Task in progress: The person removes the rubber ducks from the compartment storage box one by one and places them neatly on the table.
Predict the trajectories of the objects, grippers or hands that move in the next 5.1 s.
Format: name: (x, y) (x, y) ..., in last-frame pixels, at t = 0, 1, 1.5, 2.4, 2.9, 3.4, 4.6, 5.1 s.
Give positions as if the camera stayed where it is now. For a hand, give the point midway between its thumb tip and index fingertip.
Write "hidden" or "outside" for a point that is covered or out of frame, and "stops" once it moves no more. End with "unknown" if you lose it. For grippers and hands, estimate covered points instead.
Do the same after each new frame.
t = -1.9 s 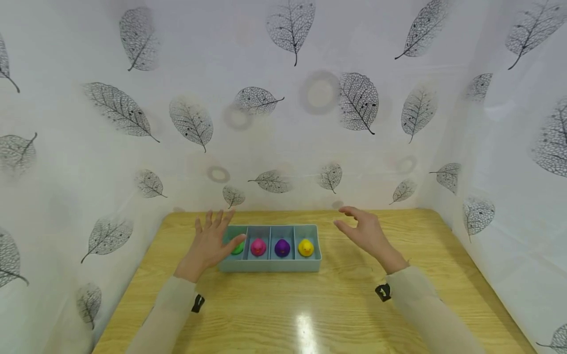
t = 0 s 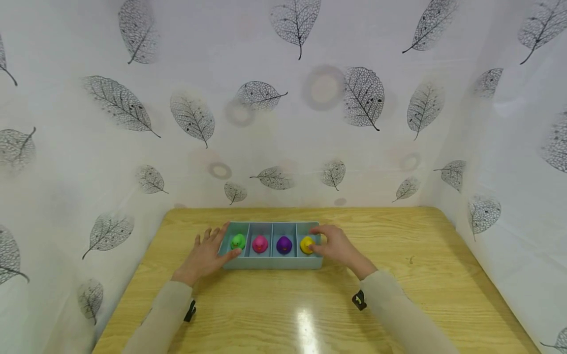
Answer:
yellow rubber duck: (307, 245) (307, 244) (307, 244) (307, 243) (310, 235) (316, 229) (337, 229) (344, 231)
right hand: (309, 241) (308, 246) (307, 246) (307, 245) (309, 237) (316, 231) (335, 230) (343, 232)

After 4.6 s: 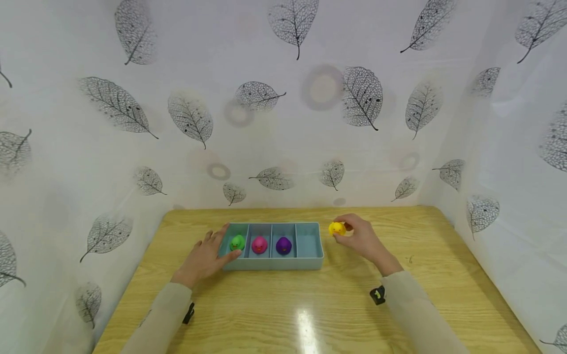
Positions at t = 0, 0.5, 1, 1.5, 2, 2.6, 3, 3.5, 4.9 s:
right hand: (334, 230) (342, 232) (342, 235) (343, 237) (343, 237) (343, 236) (343, 236) (336, 225) (296, 231)

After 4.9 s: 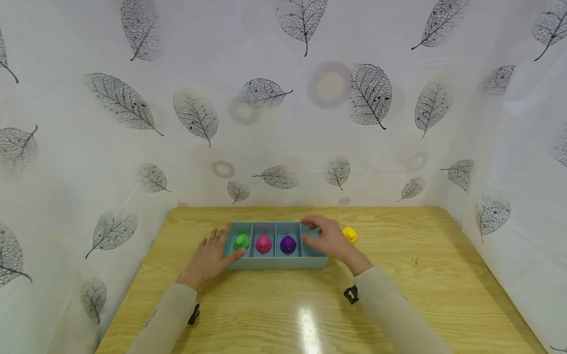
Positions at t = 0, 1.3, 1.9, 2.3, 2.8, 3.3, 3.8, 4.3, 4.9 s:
purple rubber duck: (288, 245) (288, 245) (288, 244) (288, 245) (289, 244) (288, 245) (287, 245) (289, 237) (298, 227)
right hand: (301, 231) (289, 241) (287, 244) (286, 245) (285, 246) (285, 247) (286, 245) (287, 239) (296, 231)

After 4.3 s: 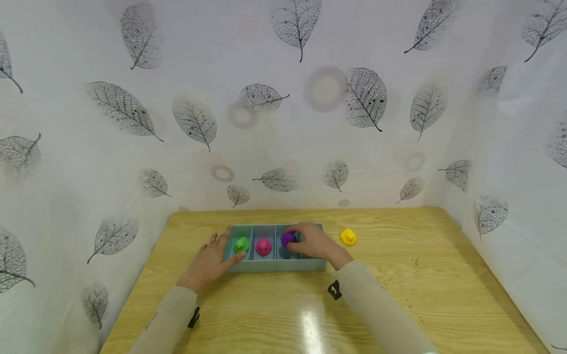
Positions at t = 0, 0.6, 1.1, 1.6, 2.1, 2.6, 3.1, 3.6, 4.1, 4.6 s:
purple rubber duck: (288, 239) (297, 230) (306, 227) (318, 226) (327, 225) (338, 224) (354, 224) (365, 227) (370, 230) (369, 233)
right hand: (286, 241) (295, 233) (303, 231) (314, 227) (322, 226) (337, 225) (353, 223) (364, 226) (369, 230) (368, 233)

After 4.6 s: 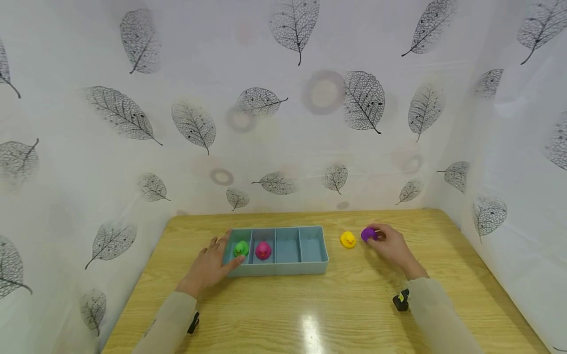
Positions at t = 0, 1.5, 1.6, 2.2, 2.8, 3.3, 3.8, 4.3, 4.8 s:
right hand: (368, 235) (366, 241) (366, 241) (365, 238) (356, 224) (338, 222) (317, 228) (302, 232) (287, 236)

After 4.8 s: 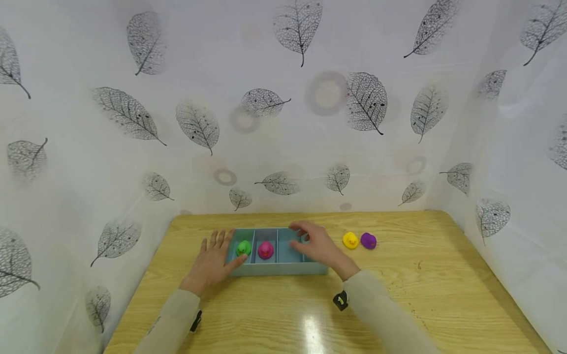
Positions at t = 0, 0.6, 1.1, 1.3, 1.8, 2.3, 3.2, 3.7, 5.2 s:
pink rubber duck: (266, 251) (266, 251) (266, 251) (266, 251) (265, 251) (266, 250) (265, 251) (266, 252) (270, 238)
right hand: (289, 236) (275, 241) (269, 245) (267, 246) (265, 250) (264, 251) (262, 252) (262, 252) (266, 240)

